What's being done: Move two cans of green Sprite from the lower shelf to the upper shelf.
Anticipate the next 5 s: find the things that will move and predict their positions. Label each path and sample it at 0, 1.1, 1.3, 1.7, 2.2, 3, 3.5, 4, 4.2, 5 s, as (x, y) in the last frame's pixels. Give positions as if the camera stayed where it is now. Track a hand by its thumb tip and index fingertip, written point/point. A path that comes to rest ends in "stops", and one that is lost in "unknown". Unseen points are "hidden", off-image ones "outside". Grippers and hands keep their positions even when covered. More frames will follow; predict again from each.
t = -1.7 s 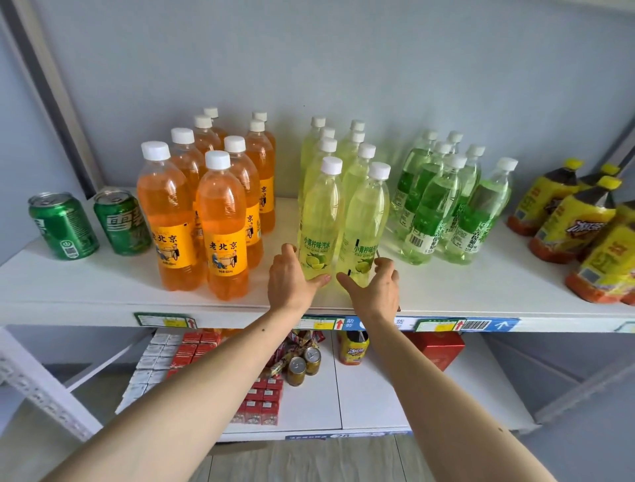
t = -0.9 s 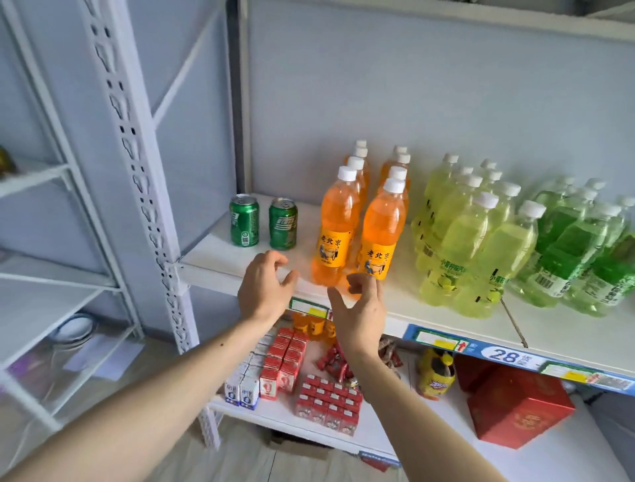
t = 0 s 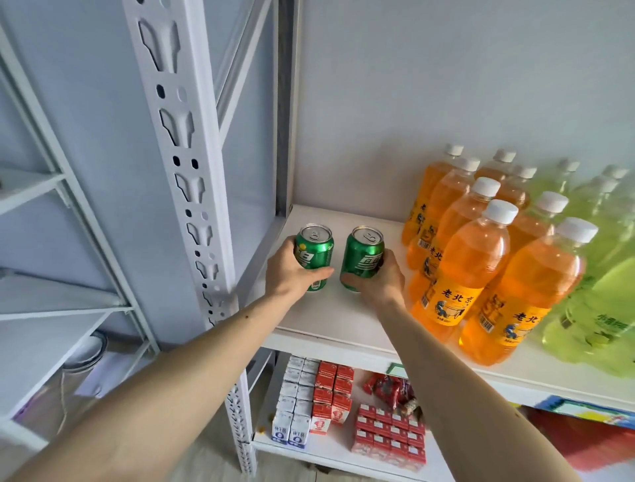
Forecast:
green Sprite can: (314, 256) outside outside outside outside outside outside outside outside outside
green Sprite can: (362, 258) (130, 382) outside outside outside outside outside outside outside outside
left hand: (334, 272)/(306, 245) (44, 433)/outside outside outside outside outside outside outside outside outside
right hand: (342, 275)/(373, 251) (111, 431)/(151, 363) outside/(7, 355) outside outside outside outside outside outside outside

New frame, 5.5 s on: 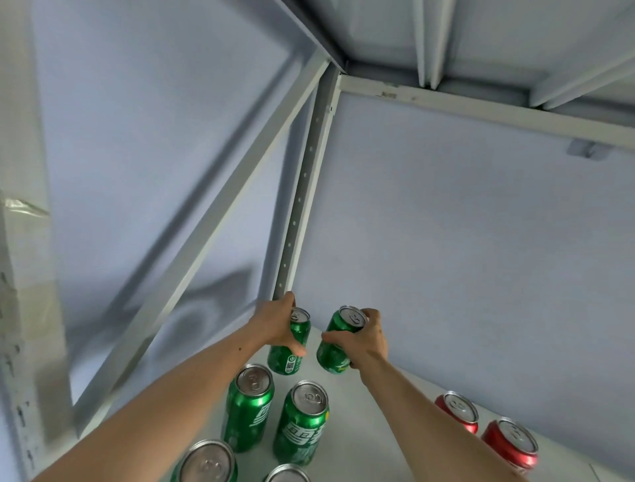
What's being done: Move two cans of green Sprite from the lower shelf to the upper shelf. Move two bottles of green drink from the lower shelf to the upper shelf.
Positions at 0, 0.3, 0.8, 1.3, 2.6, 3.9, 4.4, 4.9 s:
green Sprite can: (341, 339) (332, 348) (330, 364) (330, 365) hidden hidden hidden hidden
left hand: (308, 358)/(294, 311) (300, 365)/(293, 324) (287, 358)/(293, 325) (296, 350)/(295, 305) outside outside outside unknown
right hand: (321, 335)/(355, 316) (314, 339)/(344, 326) (306, 362)/(341, 341) (320, 352)/(357, 334) outside outside outside unknown

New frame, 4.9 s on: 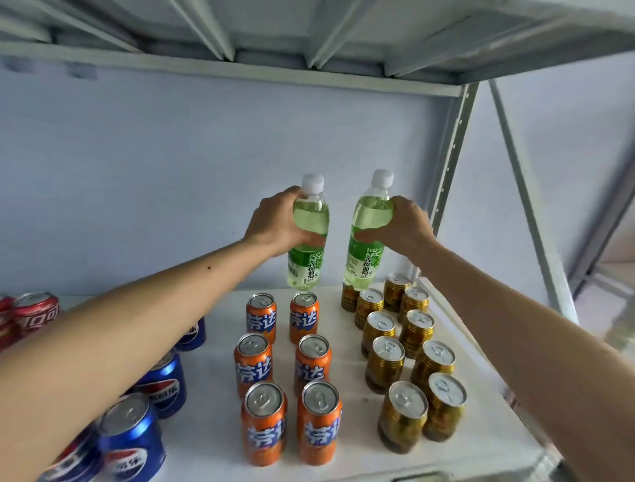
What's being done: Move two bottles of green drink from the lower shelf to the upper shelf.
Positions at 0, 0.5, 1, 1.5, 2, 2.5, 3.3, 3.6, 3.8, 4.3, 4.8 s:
green drink bottle with white cap: (309, 234) (441, 323) outside outside outside outside outside outside outside outside outside
green drink bottle with white cap: (369, 231) (570, 337) outside outside outside outside outside outside outside outside outside
left hand: (327, 240)/(310, 198) (476, 345)/(448, 263) outside outside outside outside outside outside outside outside outside
right hand: (355, 232)/(379, 209) (535, 335)/(569, 302) outside outside outside outside outside outside outside outside outside

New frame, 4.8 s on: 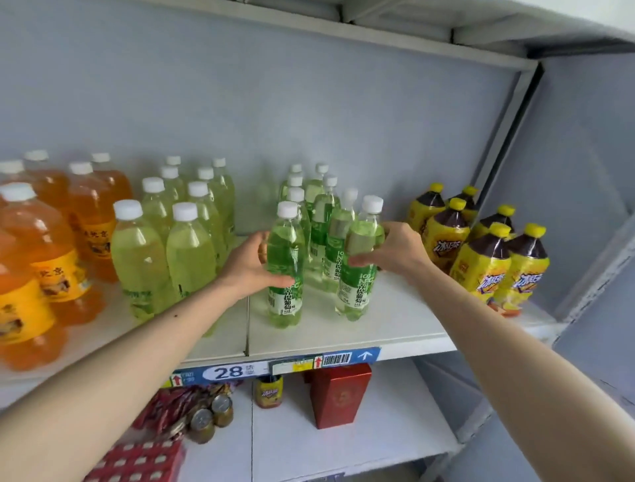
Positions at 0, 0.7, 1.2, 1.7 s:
green drink bottle with white cap: (360, 258) (345, 262) stops
left hand: (297, 284)/(275, 238) (291, 317)/(277, 286) (299, 316)/(283, 286) (298, 321)/(279, 292)
right hand: (343, 263)/(369, 246) (329, 263)/(357, 252) (335, 267)/(356, 248) (334, 265)/(352, 250)

